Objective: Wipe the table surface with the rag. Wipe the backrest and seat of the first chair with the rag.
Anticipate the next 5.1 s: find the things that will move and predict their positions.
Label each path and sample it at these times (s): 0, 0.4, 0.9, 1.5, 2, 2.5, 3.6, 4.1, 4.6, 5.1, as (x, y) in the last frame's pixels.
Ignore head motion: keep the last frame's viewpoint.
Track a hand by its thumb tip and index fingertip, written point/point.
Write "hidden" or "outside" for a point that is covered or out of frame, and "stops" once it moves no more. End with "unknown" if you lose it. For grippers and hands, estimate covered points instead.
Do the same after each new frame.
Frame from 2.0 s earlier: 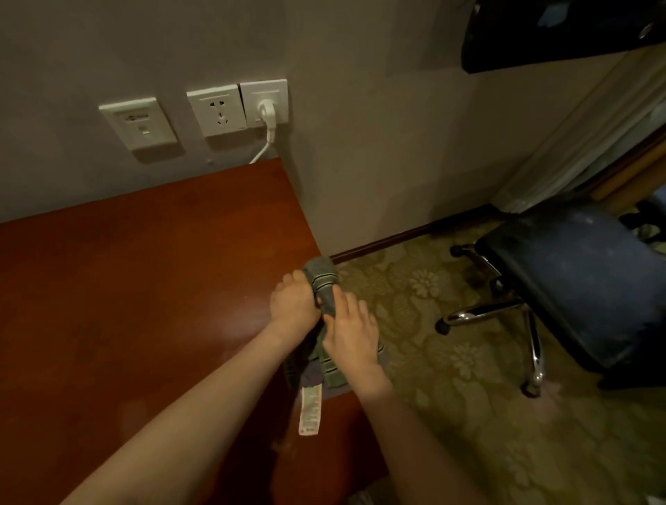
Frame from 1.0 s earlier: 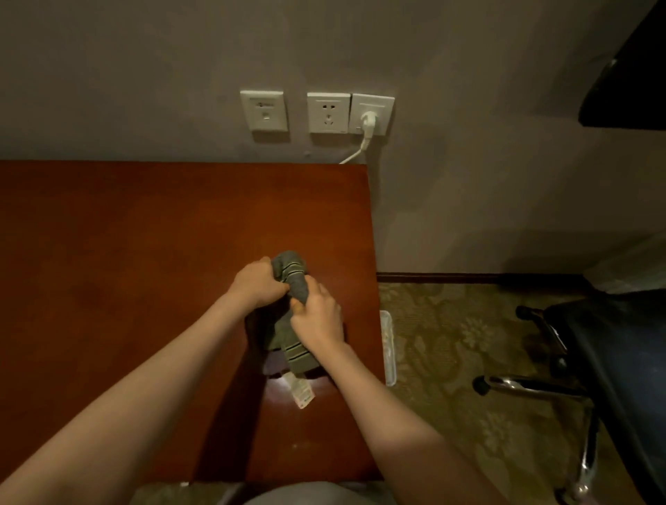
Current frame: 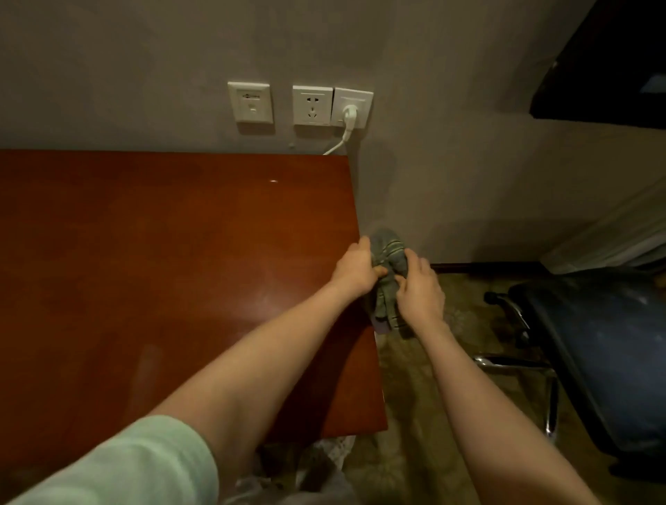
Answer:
gray-green striped rag: (388, 281) (340, 274) (284, 271) (413, 248) (416, 248) (413, 243) (512, 279) outside outside outside
left hand: (385, 268)/(367, 249) (339, 264)/(319, 248) (281, 262)/(260, 244) (398, 228)/(387, 216) (411, 225)/(406, 215) (410, 214)/(404, 208) (522, 254)/(546, 252) outside/(650, 275) outside outside
right hand: (403, 278)/(407, 249) (360, 271)/(360, 238) (302, 267)/(302, 233) (422, 237)/(427, 213) (423, 240)/(436, 214) (408, 259)/(417, 223) (503, 290)/(502, 261) outside outside outside

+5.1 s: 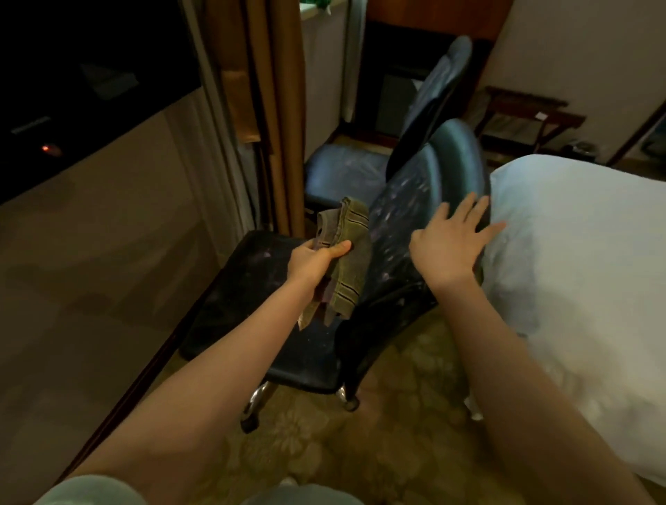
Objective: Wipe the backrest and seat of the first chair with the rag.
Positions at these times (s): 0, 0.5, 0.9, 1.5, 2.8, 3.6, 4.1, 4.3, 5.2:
gray-green striped rag: (342, 260) (387, 238) (386, 212) (385, 155) (408, 170) (428, 132) (416, 165) (437, 101) (393, 179)
black leather swivel chair: (359, 297) (397, 277) (393, 256) (388, 210) (396, 195) (421, 178) (432, 174) (445, 159) (402, 180)
left hand: (350, 242)/(338, 240) (396, 219)/(374, 219) (394, 189)/(368, 196) (392, 134)/(372, 144) (399, 175)/(402, 168) (427, 140)/(431, 132) (408, 174)/(420, 156) (427, 112)/(434, 100) (385, 180)/(387, 170)
right hand: (420, 225)/(451, 196) (440, 207)/(453, 174) (439, 178)/(440, 148) (430, 133)/(416, 109) (421, 101)/(414, 93) (442, 110)/(441, 107) (448, 125)/(445, 116) (444, 122)/(441, 92) (399, 187)/(394, 164)

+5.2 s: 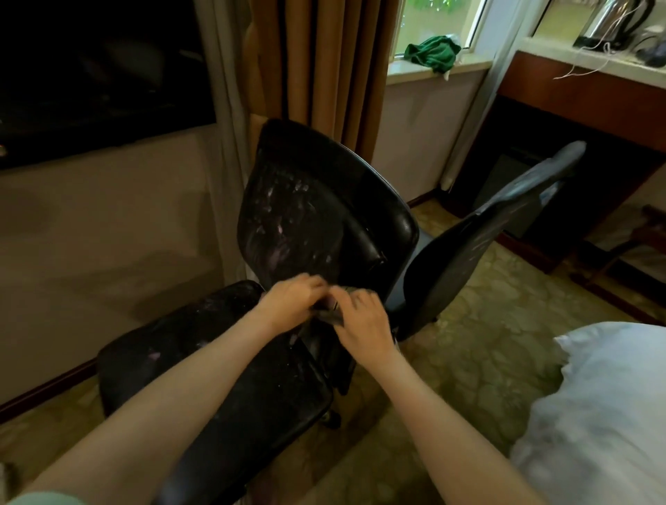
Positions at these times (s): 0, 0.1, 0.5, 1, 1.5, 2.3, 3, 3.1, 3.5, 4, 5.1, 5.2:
gray-green striped rag: (327, 307) (332, 269) (335, 235) (296, 295) (314, 209) (278, 284) (293, 176) (291, 181) (270, 263) (255, 148) (252, 239) (253, 237)
black leather swivel chair: (291, 333) (291, 333) (285, 300) (285, 302) (295, 269) (277, 276) (276, 250) (275, 250) (291, 267) (287, 237) stops
left hand: (317, 303)/(331, 289) (315, 272)/(333, 253) (326, 241)/(338, 226) (285, 285)/(299, 281) (298, 210)/(296, 188) (270, 278)/(277, 277) (279, 185)/(288, 171) (279, 192)/(286, 179) (260, 263)/(267, 261) (243, 148)/(250, 135) (243, 244)/(252, 231) (245, 242)/(253, 230)
right hand: (333, 321)/(332, 289) (341, 278)/(342, 251) (345, 265)/(350, 234) (302, 305)/(301, 273) (324, 236)/(322, 212) (289, 302)/(286, 259) (307, 191)/(304, 175) (305, 195)/(301, 176) (283, 276)/(275, 251) (278, 168)/(266, 133) (269, 267)/(264, 244) (264, 250)/(257, 225)

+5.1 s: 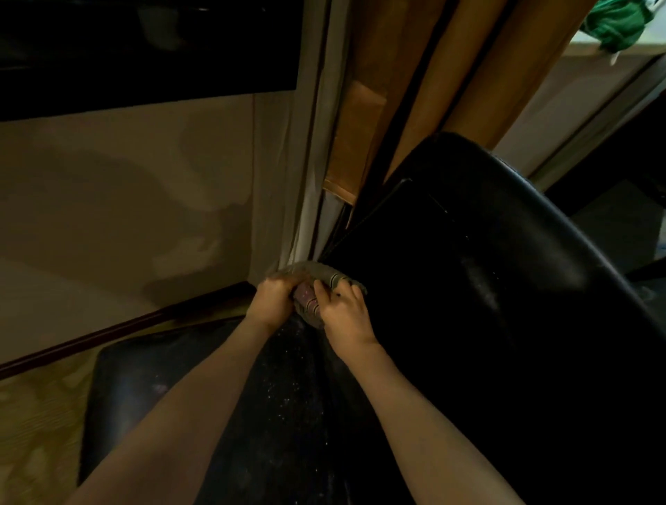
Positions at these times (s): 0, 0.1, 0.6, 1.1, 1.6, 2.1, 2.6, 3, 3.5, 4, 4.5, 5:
gray-green striped rag: (310, 292) (313, 292) (440, 236) (485, 202) (416, 206) (381, 204) (358, 236) (421, 219) (439, 270) (312, 299) (329, 304) (323, 354)
black leather swivel chair: (395, 349) (395, 349) (395, 349) (451, 401) (434, 370) (410, 377) (400, 363) (418, 389) (396, 387) (371, 369) stops
left hand: (294, 294)/(310, 274) (299, 294)/(313, 274) (400, 211)/(424, 188) (473, 160)/(494, 150) (378, 188)/(394, 175) (349, 176)/(380, 155) (320, 210)/(348, 191) (404, 197)/(409, 192) (429, 276)/(444, 261) (281, 282)/(315, 262) (299, 288)/(315, 274) (298, 325)/(313, 309)
right hand: (330, 349)/(326, 304) (328, 323)/(324, 277) (466, 281)/(552, 197) (493, 263)/(544, 200) (477, 238)/(519, 164) (456, 216)/(492, 143) (443, 206)/(469, 132) (510, 237)/(553, 167) (524, 252)/(532, 183) (398, 322)/(411, 294) (404, 341)/(428, 280) (395, 343)/(390, 302)

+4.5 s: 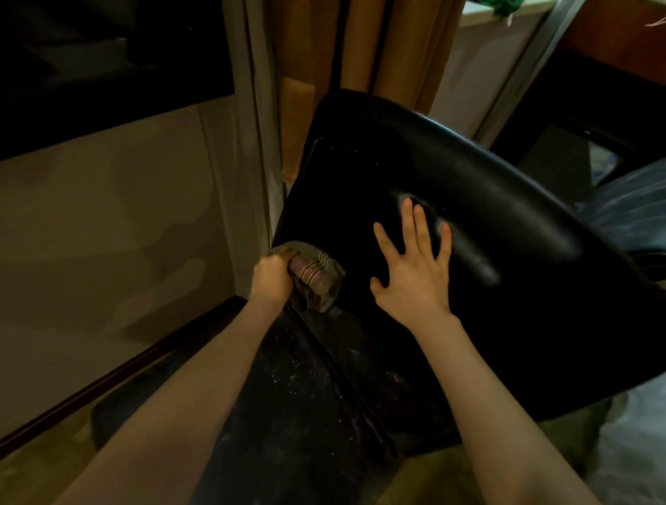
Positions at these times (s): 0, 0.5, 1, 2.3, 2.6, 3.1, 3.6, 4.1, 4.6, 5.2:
gray-green striped rag: (311, 274) (315, 312) (378, 339) (372, 404) (358, 403) (470, 406) (446, 393) (368, 414) (414, 394) (346, 393)
black leather swivel chair: (375, 323) (375, 323) (375, 323) (375, 323) (375, 323) (375, 323) (363, 331) (341, 334) (352, 336) (357, 349)
left hand: (281, 265)/(293, 252) (287, 292)/(297, 277) (349, 336)/(355, 323) (349, 401)/(365, 395) (346, 389)/(358, 381) (464, 401)/(492, 386) (412, 391)/(427, 378) (348, 419)/(365, 409) (385, 392)/(404, 375) (334, 382)/(348, 366)
right hand: (379, 280)/(384, 222) (370, 280)/(358, 249) (429, 408)/(431, 355) (455, 402)/(446, 368) (457, 397)/(454, 376) (536, 420)/(546, 438) (530, 381)/(560, 361) (516, 354)/(527, 339) (515, 355)/(530, 337) (363, 430)/(372, 400)

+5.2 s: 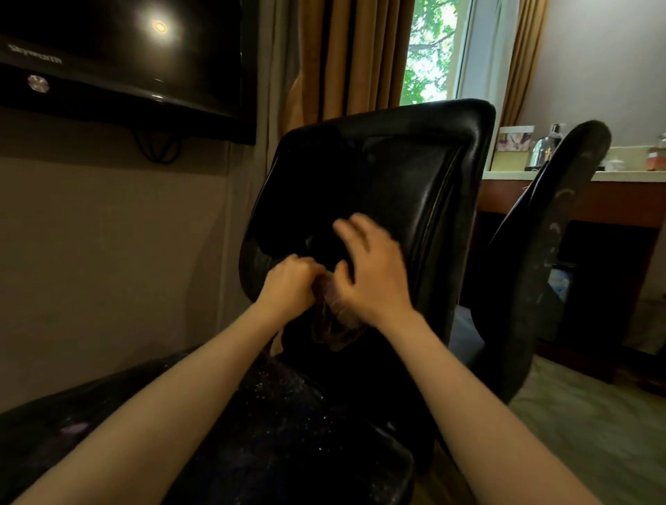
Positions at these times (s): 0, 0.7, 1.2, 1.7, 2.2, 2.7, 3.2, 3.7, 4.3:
gray-green striped rag: (329, 310) (383, 229) (317, 331) (330, 171) (353, 193) (319, 248) (289, 334) (301, 244) (266, 332)
left hand: (314, 280)/(328, 269) (363, 226)/(375, 208) (308, 327)/(321, 325) (317, 171)/(324, 142) (329, 195)/(341, 178) (297, 253)/(306, 235) (273, 325)/(295, 321) (279, 250)/(295, 237) (253, 326)/(267, 324)
right hand: (341, 260)/(344, 217) (392, 261)/(391, 238) (330, 377)/(325, 336) (346, 176)/(346, 169) (352, 208)/(350, 194) (321, 265)/(318, 256) (308, 382)/(296, 345) (304, 255)/(303, 246) (283, 337)/(267, 315)

